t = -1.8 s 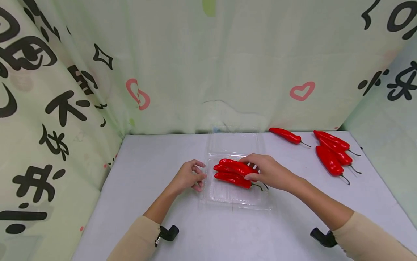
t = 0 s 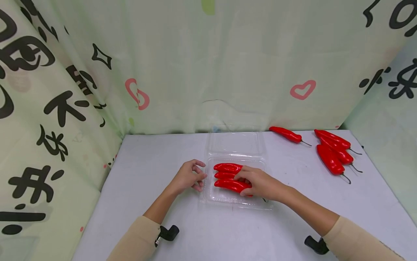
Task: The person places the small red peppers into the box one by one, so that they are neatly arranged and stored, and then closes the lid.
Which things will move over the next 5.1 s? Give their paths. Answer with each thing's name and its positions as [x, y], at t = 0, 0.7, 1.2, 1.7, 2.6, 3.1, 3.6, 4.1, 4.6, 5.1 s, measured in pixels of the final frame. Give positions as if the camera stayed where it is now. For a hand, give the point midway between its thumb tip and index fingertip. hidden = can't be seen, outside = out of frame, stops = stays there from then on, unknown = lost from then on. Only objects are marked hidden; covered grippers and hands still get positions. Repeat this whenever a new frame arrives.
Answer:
right hand: [242, 187] [243, 189] [243, 190] [243, 190] [247, 185] [258, 176] [274, 163] [295, 156] [318, 157] [328, 160]

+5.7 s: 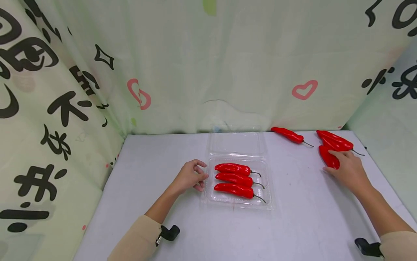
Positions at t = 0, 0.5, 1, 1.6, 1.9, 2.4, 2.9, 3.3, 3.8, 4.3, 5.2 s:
red chili pepper: [331, 159] [331, 160] [331, 161] [330, 161] [330, 160] [328, 159] [322, 158] [312, 157] [300, 157] [286, 159] [257, 163]
right hand: [331, 163] [332, 164] [333, 165] [333, 164] [334, 164] [332, 164] [327, 161] [315, 161] [305, 161] [292, 161] [266, 165]

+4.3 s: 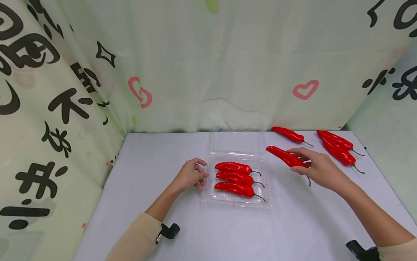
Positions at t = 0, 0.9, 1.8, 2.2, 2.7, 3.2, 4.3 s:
red chili pepper: [287, 158] [258, 162] [235, 177] [232, 183] [231, 188] [230, 193] [230, 194]
right hand: [292, 161] [266, 164] [244, 179] [239, 184] [238, 190] [237, 194] [240, 192]

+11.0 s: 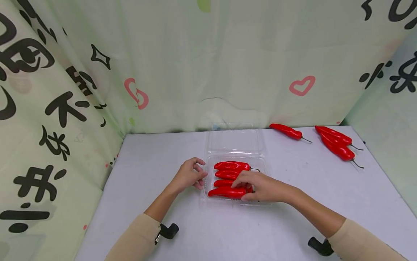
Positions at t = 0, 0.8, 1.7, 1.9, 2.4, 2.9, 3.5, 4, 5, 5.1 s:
red chili pepper: [286, 130] [286, 130] [286, 130] [286, 130] [285, 129] [285, 129] [284, 129] [285, 130] [279, 132] [278, 132]
right hand: [241, 193] [253, 169] [277, 142] [280, 139] [288, 133] [290, 133] [290, 132] [291, 132] [288, 136] [287, 136]

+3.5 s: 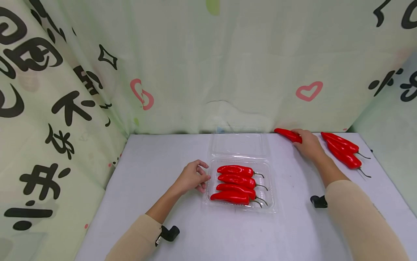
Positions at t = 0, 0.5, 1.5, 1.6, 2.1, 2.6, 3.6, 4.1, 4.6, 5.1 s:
red chili pepper: [290, 135] [290, 135] [285, 138] [284, 138] [277, 142] [263, 154] [239, 165] [238, 168] [235, 169] [234, 169]
right hand: [295, 137] [296, 137] [293, 141] [292, 142] [287, 146] [274, 156] [250, 166] [248, 168] [245, 169] [245, 168]

